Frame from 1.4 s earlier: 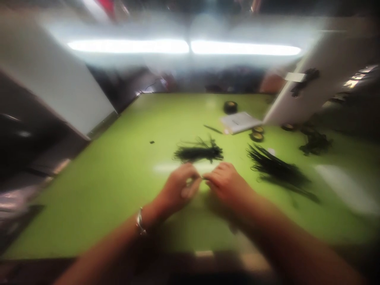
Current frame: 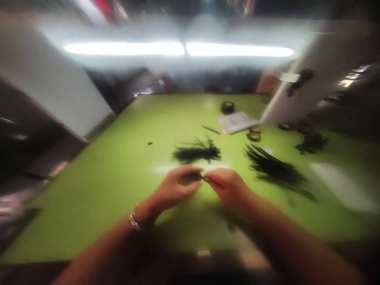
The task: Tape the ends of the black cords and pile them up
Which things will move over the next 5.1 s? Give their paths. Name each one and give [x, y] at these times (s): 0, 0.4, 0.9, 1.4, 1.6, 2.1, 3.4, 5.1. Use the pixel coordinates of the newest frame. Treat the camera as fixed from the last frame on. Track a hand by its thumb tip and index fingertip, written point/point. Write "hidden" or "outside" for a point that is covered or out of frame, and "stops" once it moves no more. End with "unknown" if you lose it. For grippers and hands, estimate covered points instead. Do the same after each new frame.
black tape roll: [188, 179] [185, 176] [189, 178] [188, 191] [186, 191] [190, 179] [192, 178] [216, 226]
looped black cord: [203, 178] [204, 175] [203, 178] [206, 174] [203, 174] [205, 177] [205, 178] [337, 203]
left hand: [200, 182]/[203, 172] [200, 179]/[200, 181] [201, 183]/[202, 169] [199, 180]/[204, 184] [199, 176]/[199, 181] [203, 183]/[204, 176] [202, 182]/[203, 179] [224, 241]/[214, 245]
right hand: [207, 179]/[207, 185] [212, 174]/[205, 172] [205, 179]/[206, 186] [212, 173]/[208, 171] [210, 175]/[205, 175] [206, 179]/[205, 185] [206, 176]/[209, 186] [332, 216]/[310, 217]

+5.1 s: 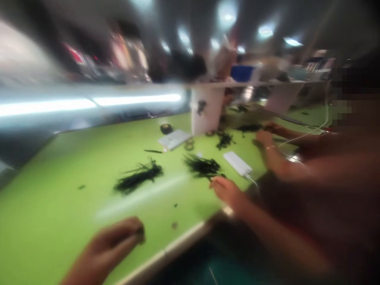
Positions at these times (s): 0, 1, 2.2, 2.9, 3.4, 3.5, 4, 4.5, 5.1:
black tape roll: [139, 234] hidden [131, 210] [134, 214] [132, 213] [132, 213] [131, 215] [133, 214] [134, 214]
looped black cord: hidden hidden hidden hidden [152, 170] [149, 163] [120, 197] [125, 196] [122, 197]
looped black cord: hidden hidden [144, 176] [134, 197] stops
left hand: [145, 240]/[140, 249] [144, 201]/[148, 205] [135, 197]/[136, 203] [140, 200]/[142, 204] [138, 199]/[140, 202] [137, 198]/[140, 201] [136, 199]/[139, 198] [138, 200]/[140, 198] [136, 196]/[137, 207]
right hand: [209, 188]/[206, 194] [143, 198]/[145, 203] [151, 168]/[150, 171] [156, 181]/[156, 183] [162, 167]/[160, 168] [160, 166]/[159, 167] [142, 196]/[140, 197] [148, 194]/[143, 199] [142, 198]/[137, 198]

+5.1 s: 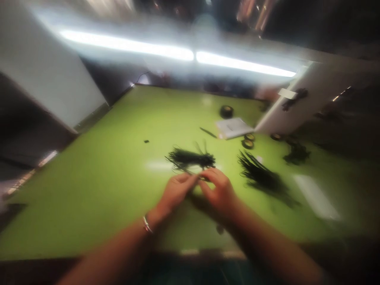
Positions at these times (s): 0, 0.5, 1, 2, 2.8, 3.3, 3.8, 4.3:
black tape roll: [191, 192] [192, 194] [193, 192] [192, 196] [194, 184] [190, 192] [192, 186] [189, 192]
looped black cord: [185, 169] [179, 171] [179, 170] [176, 179] [180, 187] [179, 179] [182, 185] [181, 179]
left hand: [197, 176]/[194, 186] [197, 174]/[198, 187] [198, 175]/[198, 185] [200, 178]/[195, 190] [206, 187]/[204, 186] [201, 181]/[199, 188] [201, 188]/[202, 186] [201, 180]/[198, 187]
right hand: [202, 181]/[198, 178] [204, 181]/[195, 182] [202, 180]/[197, 181] [205, 184]/[197, 182] [207, 182]/[209, 188] [208, 184]/[205, 188] [209, 182]/[207, 189] [210, 182]/[204, 187]

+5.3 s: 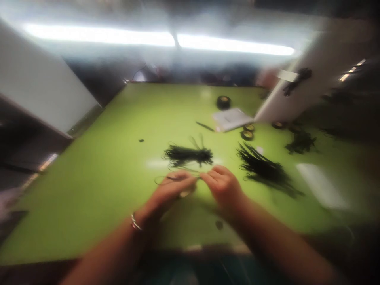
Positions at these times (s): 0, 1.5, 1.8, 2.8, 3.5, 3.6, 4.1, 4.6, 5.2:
black tape roll: [186, 192] [187, 183] [184, 191] [181, 192] [184, 193] [184, 193] [185, 185] [183, 193] [185, 179]
looped black cord: [179, 179] [188, 183] [190, 179] [193, 179] [195, 181] [196, 181] [198, 183] [197, 178] [200, 180]
left hand: [196, 179]/[194, 185] [197, 185]/[199, 182] [195, 181]/[196, 181] [195, 179]/[192, 183] [195, 181]/[191, 189] [195, 180]/[191, 189] [196, 183]/[196, 184] [194, 179]/[190, 185] [196, 185]/[197, 178]
right hand: [206, 178]/[200, 178] [205, 181]/[202, 185] [211, 176]/[202, 174] [204, 180]/[200, 180] [207, 180]/[200, 179] [207, 180]/[200, 178] [200, 185]/[197, 190] [206, 179]/[200, 178] [203, 181]/[203, 186]

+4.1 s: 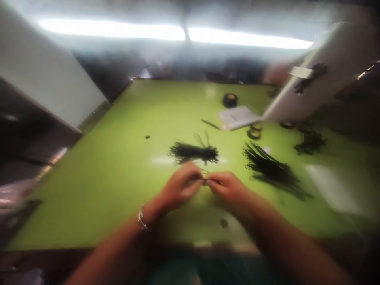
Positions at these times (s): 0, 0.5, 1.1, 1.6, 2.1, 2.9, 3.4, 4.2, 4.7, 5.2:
black tape roll: [191, 182] [189, 189] [190, 176] [190, 181] [189, 175] [192, 179] hidden hidden [203, 207] [187, 189]
looped black cord: [204, 180] [203, 176] [206, 178] [203, 179] [207, 176] [206, 180] [202, 181] [250, 171] [281, 164] hidden
left hand: [202, 181]/[202, 182] [200, 177]/[196, 182] [202, 182]/[203, 175] [200, 180]/[198, 184] [201, 181]/[202, 176] [204, 183]/[203, 178] [201, 181]/[199, 185] [214, 284]/outside [219, 196]/[214, 197] [200, 173]/[198, 175]
right hand: [206, 183]/[202, 187] [212, 177]/[206, 175] [209, 179]/[209, 184] [205, 180]/[203, 183] [211, 177]/[210, 180] [208, 179]/[209, 187] [205, 185]/[202, 187] outside [284, 169]/[279, 163] [208, 174]/[209, 176]

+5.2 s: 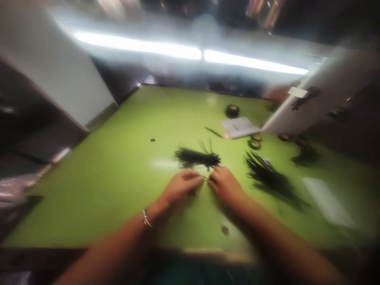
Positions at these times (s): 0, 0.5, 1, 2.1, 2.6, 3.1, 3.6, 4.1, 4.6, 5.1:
black tape roll: [191, 192] [196, 185] [199, 187] [195, 190] [195, 192] [194, 194] [193, 191] [196, 194] [194, 199] [191, 189]
looped black cord: [199, 174] [202, 171] [201, 172] [202, 170] [191, 172] [193, 172] [189, 171] stops
left hand: [204, 178]/[202, 180] [207, 186]/[206, 185] [206, 187]/[207, 186] [205, 180]/[203, 186] [204, 180]/[203, 183] [205, 181]/[204, 184] [202, 177]/[200, 181] [204, 177]/[202, 190] [204, 181]/[197, 196] [204, 180]/[203, 185]
right hand: [209, 180]/[210, 182] [214, 180]/[211, 173] [207, 184]/[207, 189] [217, 176]/[213, 180] [209, 184]/[208, 187] [208, 183]/[207, 186] [224, 167]/[218, 171] [210, 182]/[206, 183] [209, 193]/[200, 192] [215, 178]/[210, 178]

